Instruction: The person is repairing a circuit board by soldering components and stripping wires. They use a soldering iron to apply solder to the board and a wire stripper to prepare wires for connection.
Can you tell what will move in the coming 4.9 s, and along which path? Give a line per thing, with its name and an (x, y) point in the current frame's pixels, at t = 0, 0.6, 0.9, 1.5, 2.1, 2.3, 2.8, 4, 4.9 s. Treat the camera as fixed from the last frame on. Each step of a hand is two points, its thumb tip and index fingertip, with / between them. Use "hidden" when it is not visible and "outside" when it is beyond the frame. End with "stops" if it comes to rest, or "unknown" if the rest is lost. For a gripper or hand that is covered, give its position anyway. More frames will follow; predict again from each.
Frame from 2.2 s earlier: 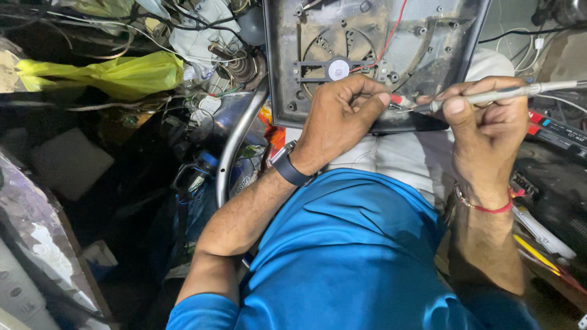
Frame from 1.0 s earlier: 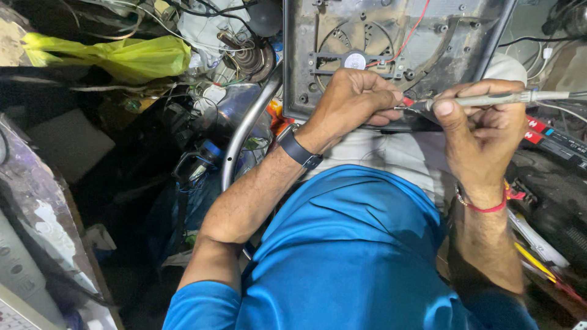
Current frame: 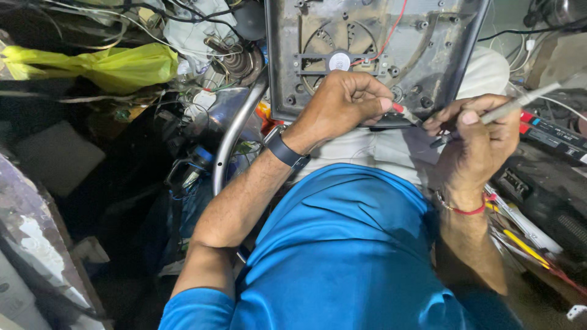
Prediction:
grey multimeter probe with red tip: (410, 116) (419, 121) (413, 113) (409, 124) (446, 102) (437, 100) (425, 108) (459, 116) (422, 121)
grey multimeter probe with black tip: (495, 114) (473, 119) (507, 77) (478, 88) (457, 100) (445, 90) (430, 98) (486, 129) (509, 121)
small black component with wire leads: hidden hidden hidden hidden (395, 86) (411, 86) hidden (397, 86) (397, 90)
left hand: (387, 106)/(389, 101) (398, 102)/(401, 103) (390, 91)/(395, 91) (387, 103)/(390, 107) (385, 76)/(392, 67) (389, 88)/(396, 83) (400, 108)/(412, 87) (385, 93)/(394, 85) (387, 96)/(396, 101)
right hand: (472, 111)/(473, 113) (490, 92)/(474, 94) (497, 69)/(498, 70) (463, 82)/(467, 78) (416, 100)/(426, 90) (409, 101)/(414, 90) (397, 114)/(401, 112) (456, 120)/(454, 118) (452, 108)/(463, 96)

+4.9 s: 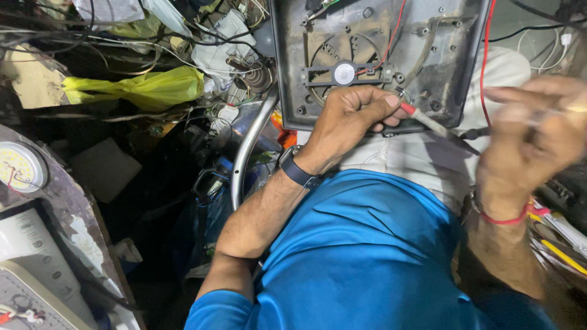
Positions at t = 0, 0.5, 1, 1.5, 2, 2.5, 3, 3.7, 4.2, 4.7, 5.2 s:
grey multimeter probe with red tip: (431, 124) (419, 115) (413, 113) (421, 133) (427, 119) (417, 119) (410, 130) (407, 131) (404, 130) (407, 128) (426, 117)
grey multimeter probe with black tip: (518, 121) (475, 129) (469, 123) (512, 133) (458, 128) (442, 129) (462, 118) (490, 100) (490, 103) (487, 105) (457, 115)
small black component with wire leads: (403, 94) (408, 98) (402, 95) (397, 91) (403, 97) (402, 98) (383, 102) (391, 107) (395, 106) (389, 100) (401, 100)
left hand: (393, 101)/(403, 105) (392, 98)/(401, 105) (394, 101)/(402, 108) (391, 99)/(400, 105) (392, 102)/(400, 90) (391, 97)/(404, 97) (401, 106)/(397, 99) (405, 114)/(398, 101) (403, 114)/(398, 102) (402, 108)/(398, 95) (395, 107)/(401, 92)
right hand: (457, 110)/(469, 97) (444, 130)/(482, 123) (440, 122)/(478, 121) (474, 124)/(500, 121) (420, 133)/(424, 121) (414, 128)/(414, 129) (455, 114)/(439, 119) (458, 99)/(480, 96) (468, 101)/(481, 101) (452, 113)/(452, 101) (424, 124)/(424, 113)

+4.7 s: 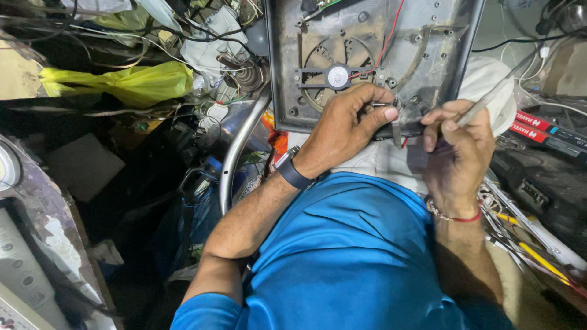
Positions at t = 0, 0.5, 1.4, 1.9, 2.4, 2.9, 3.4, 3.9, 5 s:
grey multimeter probe with red tip: (396, 133) (415, 122) (403, 123) (409, 130) (406, 125) (407, 122) (415, 121) (395, 133) hidden
grey multimeter probe with black tip: (472, 112) (444, 121) (428, 123) (497, 164) (455, 159) (457, 156) (453, 132) (424, 135) hidden
small black component with wire leads: (379, 105) (391, 105) (384, 127) (378, 117) (373, 117) (373, 118) (376, 120) (365, 86) (333, 31)
left hand: (392, 113)/(387, 100) (385, 111)/(391, 97) (383, 112)/(385, 118) (374, 106)/(378, 113) (367, 104)/(377, 107) (370, 104)/(379, 107) (371, 99)/(377, 95) (349, 80)/(352, 73) (319, 31)/(319, 20)
right hand: (439, 119)/(440, 107) (413, 129)/(413, 118) (405, 130)/(412, 115) (494, 139)/(478, 142) (419, 144)/(432, 140) (430, 141)/(439, 140) (426, 124)/(423, 114) (408, 135)/(414, 127) (389, 121)/(395, 113)

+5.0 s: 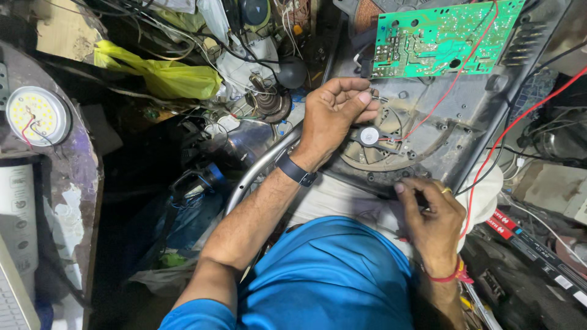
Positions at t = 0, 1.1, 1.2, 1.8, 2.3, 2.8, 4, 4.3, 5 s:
small black component with wire leads: (377, 98) (377, 80) (376, 80) (379, 72) (387, 78) (391, 90) (400, 138) (400, 136) (389, 112)
left hand: (366, 94)/(367, 85) (368, 80)/(361, 72) (367, 81)/(360, 73) (373, 71)/(361, 67) (374, 80)/(362, 75) (380, 97)/(380, 85) (393, 138)/(400, 123) (394, 141)/(400, 125) (380, 114)/(378, 99)
right hand: (402, 187)/(409, 181) (384, 180)/(389, 177) (384, 181)/(390, 178) (410, 158)/(418, 153) (405, 92)/(411, 80) (403, 93)/(404, 89) (402, 139)/(407, 137) (407, 136)/(409, 138) (392, 118)/(391, 114)

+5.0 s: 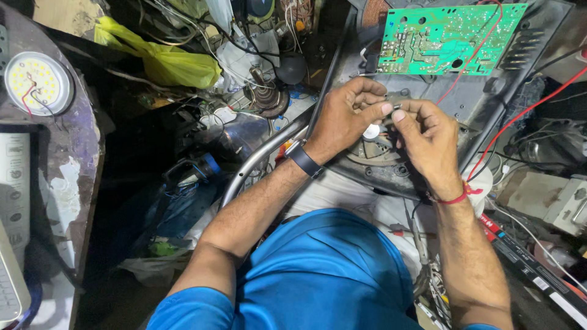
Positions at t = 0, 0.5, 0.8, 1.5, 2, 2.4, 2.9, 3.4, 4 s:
small black component with wire leads: (396, 106) (396, 93) (398, 91) (405, 93) (404, 94) (410, 90) (411, 90) (406, 93) (402, 93)
left hand: (388, 107)/(385, 92) (388, 94)/(386, 89) (390, 93)/(389, 91) (392, 92)/(392, 88) (389, 93)/(386, 92) (389, 92)/(392, 89) (392, 96)/(394, 90) (388, 95)/(386, 91) (385, 90)/(386, 92)
right hand: (399, 112)/(397, 109) (403, 93)/(402, 90) (405, 93)/(406, 91) (400, 100)/(409, 89) (398, 102)/(411, 88) (405, 98)/(416, 85) (405, 98)/(416, 84) (397, 102)/(400, 99) (394, 99)/(397, 96)

